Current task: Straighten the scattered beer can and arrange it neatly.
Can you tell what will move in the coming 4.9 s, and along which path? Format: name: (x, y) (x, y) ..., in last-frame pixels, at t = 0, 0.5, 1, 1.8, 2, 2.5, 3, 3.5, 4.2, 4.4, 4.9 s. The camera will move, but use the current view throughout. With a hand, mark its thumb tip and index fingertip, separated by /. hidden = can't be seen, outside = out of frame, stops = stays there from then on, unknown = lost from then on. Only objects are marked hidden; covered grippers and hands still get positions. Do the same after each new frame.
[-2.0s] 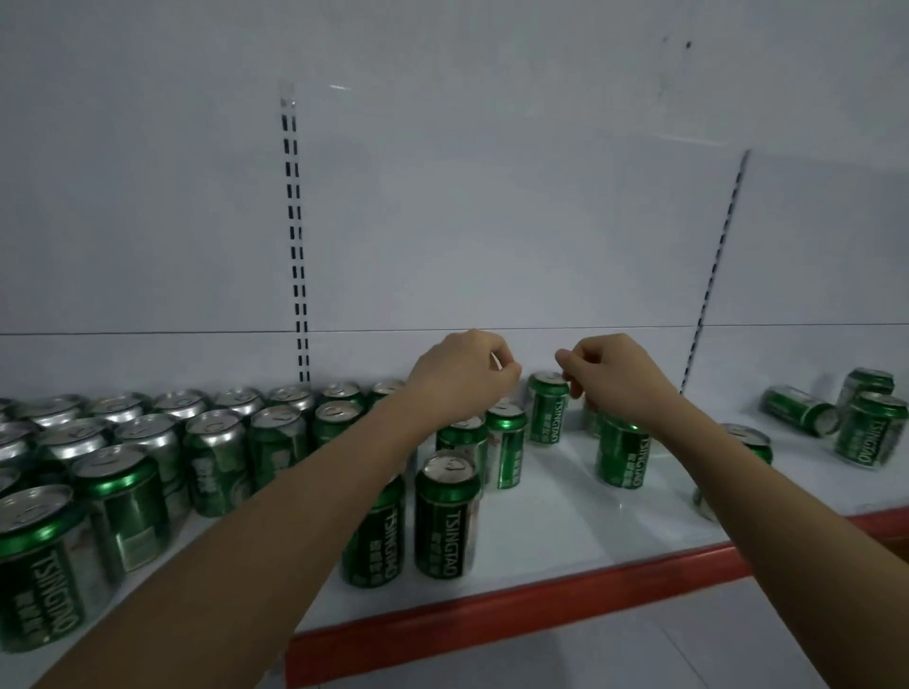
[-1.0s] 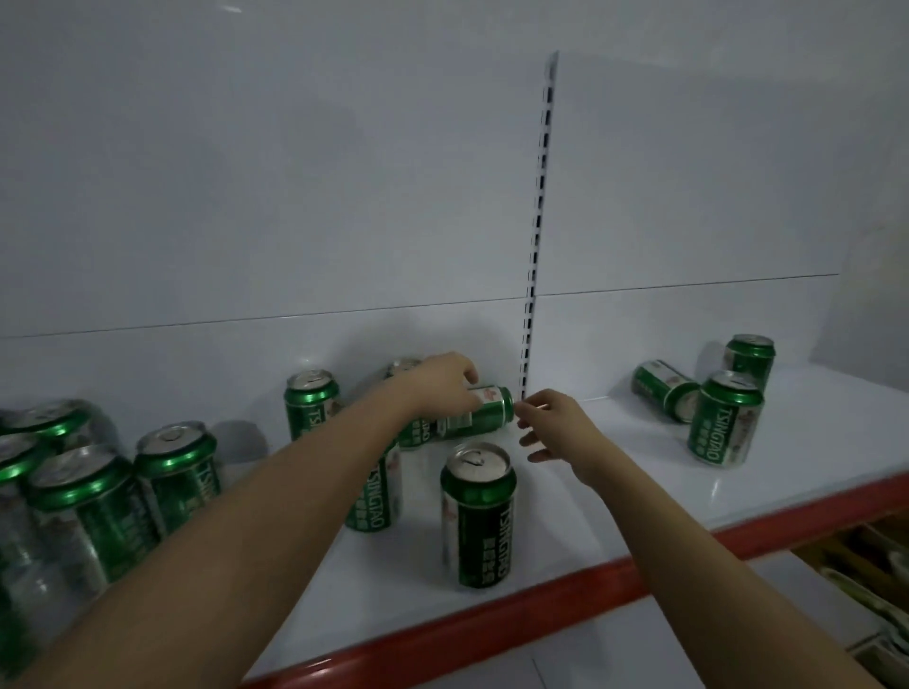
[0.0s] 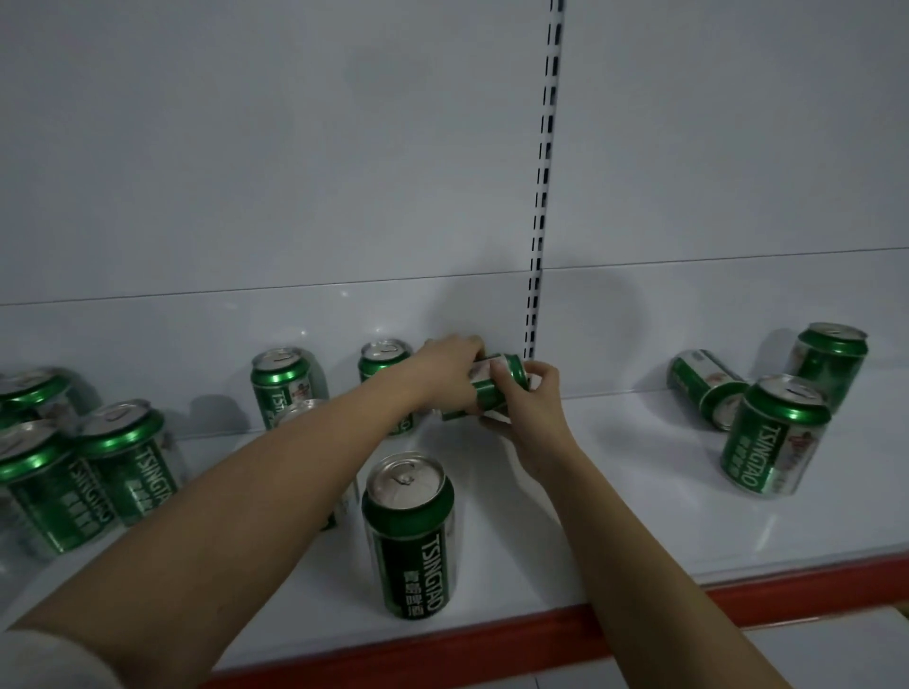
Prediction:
green Tsingtao beer can: (483, 386) (489, 342) (397, 310) outside outside (33, 362) (87, 388) stops
left hand: (480, 407)/(480, 362) (475, 334)/(481, 309) (396, 342)/(368, 285) outside outside (20, 360)/(33, 306) (73, 416)/(89, 369) outside/(19, 330) outside/(39, 413) (0, 496)/(33, 448) (20, 490)/(49, 427)
right hand: (494, 367)/(515, 365) (514, 317)/(513, 296) (430, 281)/(427, 273) outside outside outside/(25, 345) (68, 418)/(75, 392) (61, 288)/(47, 310) (10, 451)/(32, 423) outside/(6, 430) outside/(61, 479)

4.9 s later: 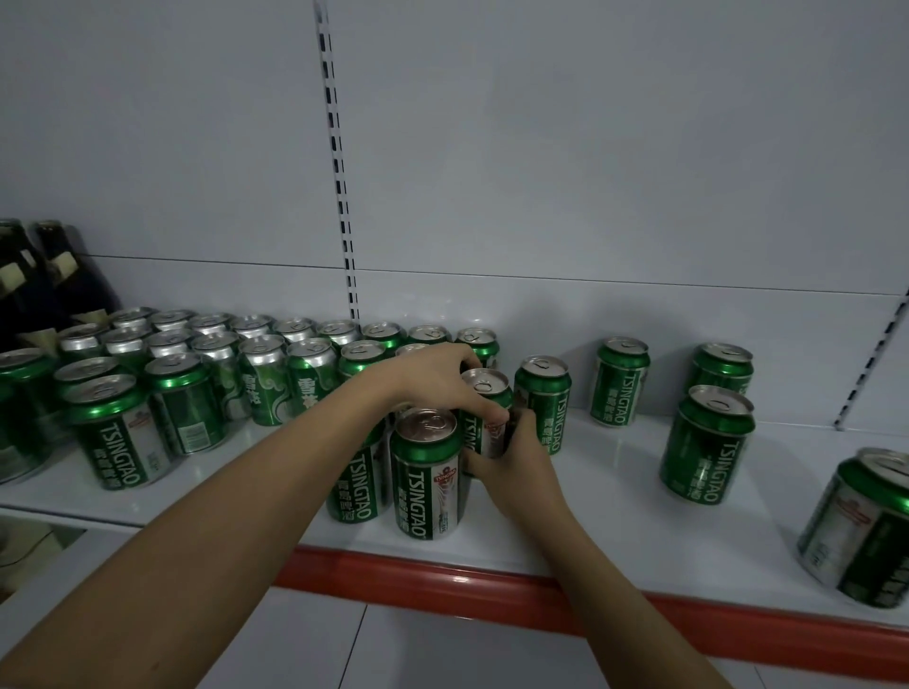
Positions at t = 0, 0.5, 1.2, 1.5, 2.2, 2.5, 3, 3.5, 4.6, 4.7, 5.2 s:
green Tsingtao beer can: (486, 413) (484, 404) (473, 377) (473, 394) (455, 394) stops
green Tsingtao beer can: (358, 479) (358, 479) (358, 479) (358, 479) (358, 479) (351, 460) (329, 461) (295, 492) (364, 423) (387, 396) (524, 280)
left hand: (509, 413)/(481, 370) (510, 369)/(483, 357) (481, 373)/(475, 325) (480, 393)/(477, 341) (336, 357)/(355, 351) (378, 483)/(341, 419) (344, 457)/(331, 424) (306, 484)/(309, 441) (373, 414)/(379, 333) (400, 387)/(400, 313) (534, 284)/(523, 224)
right hand: (457, 452)/(492, 412) (474, 417)/(492, 388) (468, 388)/(482, 373) (462, 407)/(481, 399) (502, 402)/(482, 411) (412, 480)/(452, 436) (439, 489)/(451, 467) (297, 546)/(340, 475) (367, 451)/(397, 379) (388, 425)/(423, 353) (528, 293)/(539, 229)

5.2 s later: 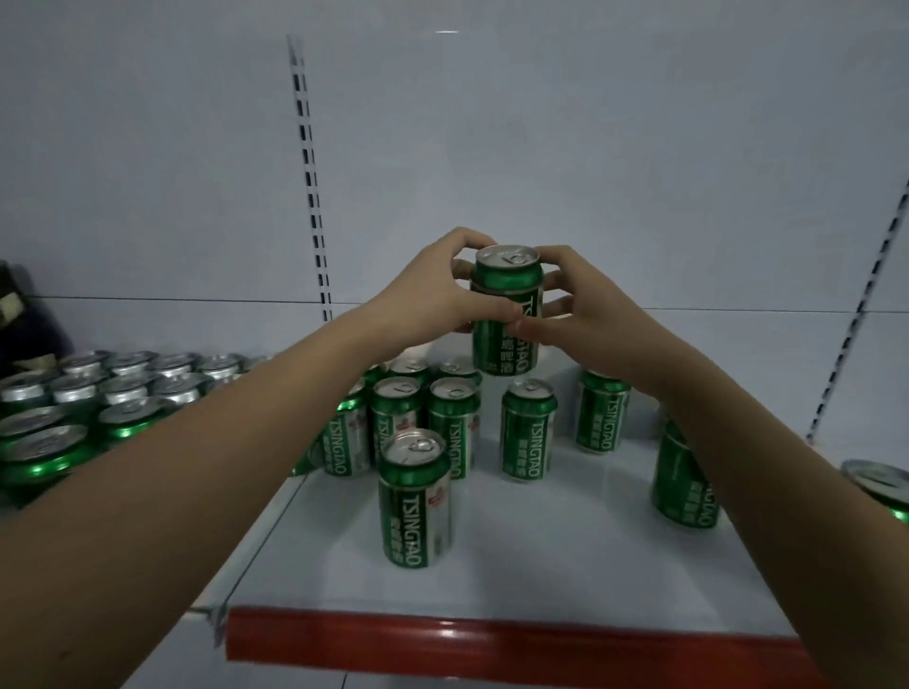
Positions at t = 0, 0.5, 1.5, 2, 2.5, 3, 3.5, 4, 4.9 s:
green Tsingtao beer can: (507, 310) (511, 340) (501, 399) (507, 382) stops
green Tsingtao beer can: (415, 499) (415, 499) (415, 499) (415, 499) (413, 501) (416, 497) (426, 481) (430, 489) (508, 472)
left hand: (517, 314)/(502, 255) (522, 329)/(517, 298) (511, 387)/(493, 371) (508, 343)/(514, 339) (398, 442)/(418, 430) (435, 507)/(414, 459) (384, 456)/(424, 462) (439, 498)/(422, 439) (521, 480)/(499, 426)
right hand: (511, 323)/(518, 259) (508, 347)/(525, 300) (522, 364)/(503, 374) (554, 325)/(542, 330) (458, 422)/(452, 422) (428, 495)/(425, 472) (422, 513)/(417, 479) (423, 542)/(444, 452) (495, 514)/(498, 432)

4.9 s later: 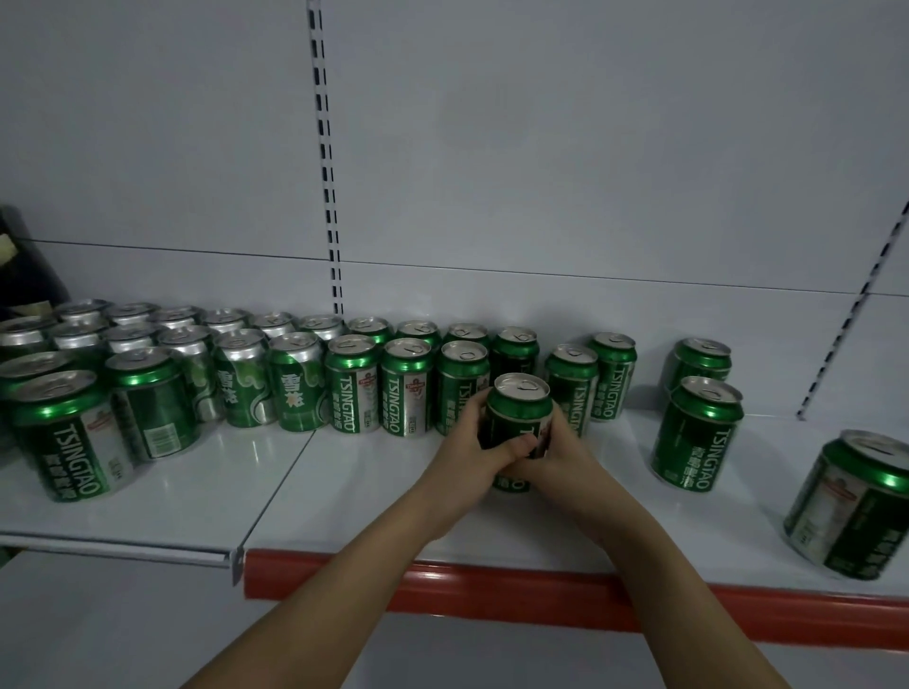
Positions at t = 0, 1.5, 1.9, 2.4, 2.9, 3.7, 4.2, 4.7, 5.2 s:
green Tsingtao beer can: (517, 432) (516, 393) stops
green Tsingtao beer can: (68, 435) (68, 435) (68, 435) (68, 435) (68, 435) (57, 432) (58, 442) (33, 454) (188, 533)
left hand: (532, 438)/(510, 387) (483, 394)/(495, 359) (388, 443)/(394, 430) (284, 485)/(296, 481) (86, 486)/(62, 452) (99, 467)/(32, 381) (70, 488)/(47, 394) (1, 501)/(49, 415) (140, 524)/(220, 482)
right hand: (504, 470)/(509, 394) (502, 428)/(533, 410) (406, 448)/(416, 473) (302, 500)/(327, 511) (199, 507)/(196, 519) (88, 442)/(89, 424) (77, 454)/(70, 434) (30, 467)/(88, 424) (183, 556)/(245, 477)

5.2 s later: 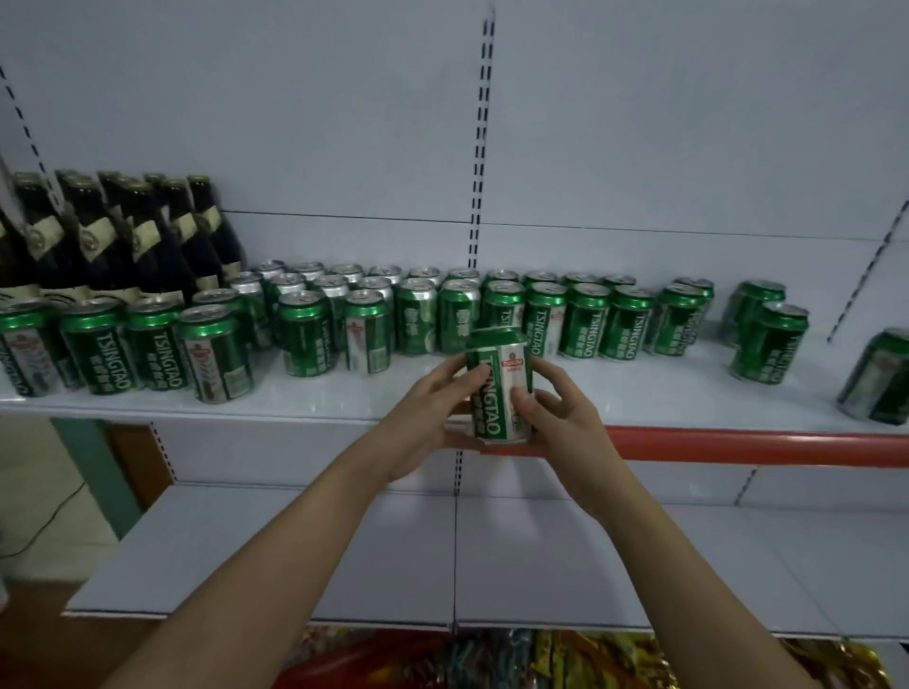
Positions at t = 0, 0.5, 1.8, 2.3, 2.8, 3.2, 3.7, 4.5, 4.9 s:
green Tsingtao beer can: (500, 385) (572, 386) (508, 334) (511, 324) stops
green Tsingtao beer can: (768, 342) (768, 342) (768, 342) (768, 342) (768, 342) (768, 342) (773, 338) (750, 342) (735, 358)
left hand: (491, 372)/(500, 361) (596, 386)/(558, 347) (518, 357)/(491, 326) (562, 339)/(553, 324) (678, 382)/(681, 375) (724, 363)/(720, 345) (792, 340)/(767, 309) (750, 326)/(727, 312) (754, 352)/(709, 331)
right hand: (513, 393)/(516, 357) (579, 421)/(583, 354) (508, 364)/(519, 330) (586, 343)/(583, 368) (709, 378)/(712, 398) (740, 369)/(733, 372) (774, 347)/(807, 319) (773, 350)/(772, 320) (773, 356)/(737, 335)

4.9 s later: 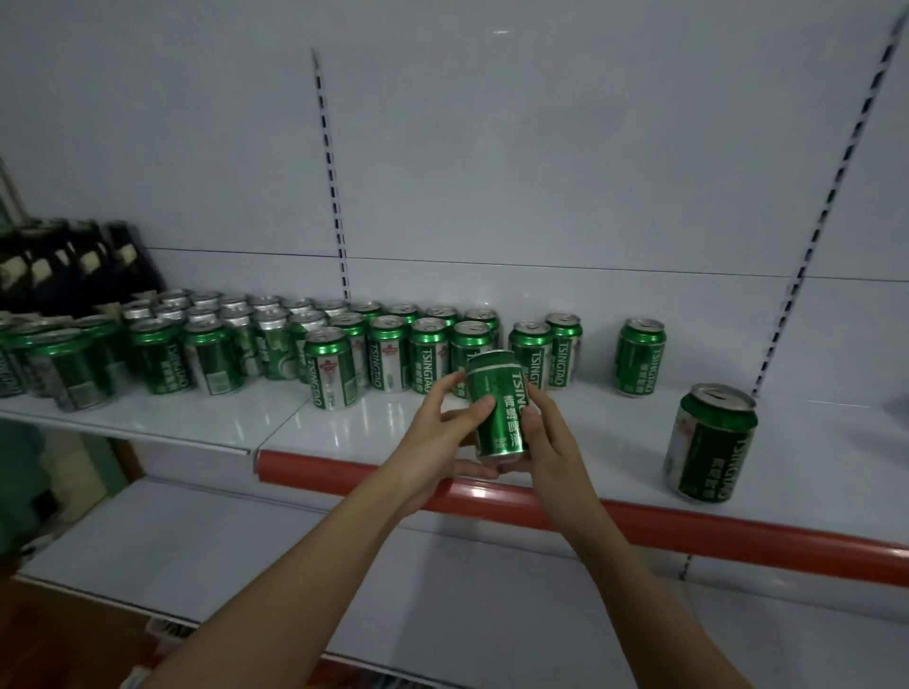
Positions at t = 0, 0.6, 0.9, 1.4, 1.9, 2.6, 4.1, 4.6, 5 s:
green Tsingtao beer can: (498, 406) (411, 389) (378, 368) (376, 367) stops
green Tsingtao beer can: (530, 354) (530, 354) (530, 354) (530, 354) (530, 354) (530, 354) (533, 358) (544, 332) (542, 334)
left hand: (494, 402)/(477, 375) (407, 382)/(404, 337) (366, 369)/(364, 319) (368, 384)/(361, 331) (369, 386)/(359, 328) (398, 382)/(412, 337) (539, 392)/(532, 336) (528, 370)/(516, 320) (542, 354)/(517, 316)
right hand: (523, 408)/(515, 381) (389, 427)/(423, 380) (353, 402)/(387, 365) (361, 395)/(380, 362) (360, 404)/(384, 363) (427, 393)/(418, 399) (535, 366)/(552, 347) (565, 336)/(566, 315) (552, 335)/(564, 320)

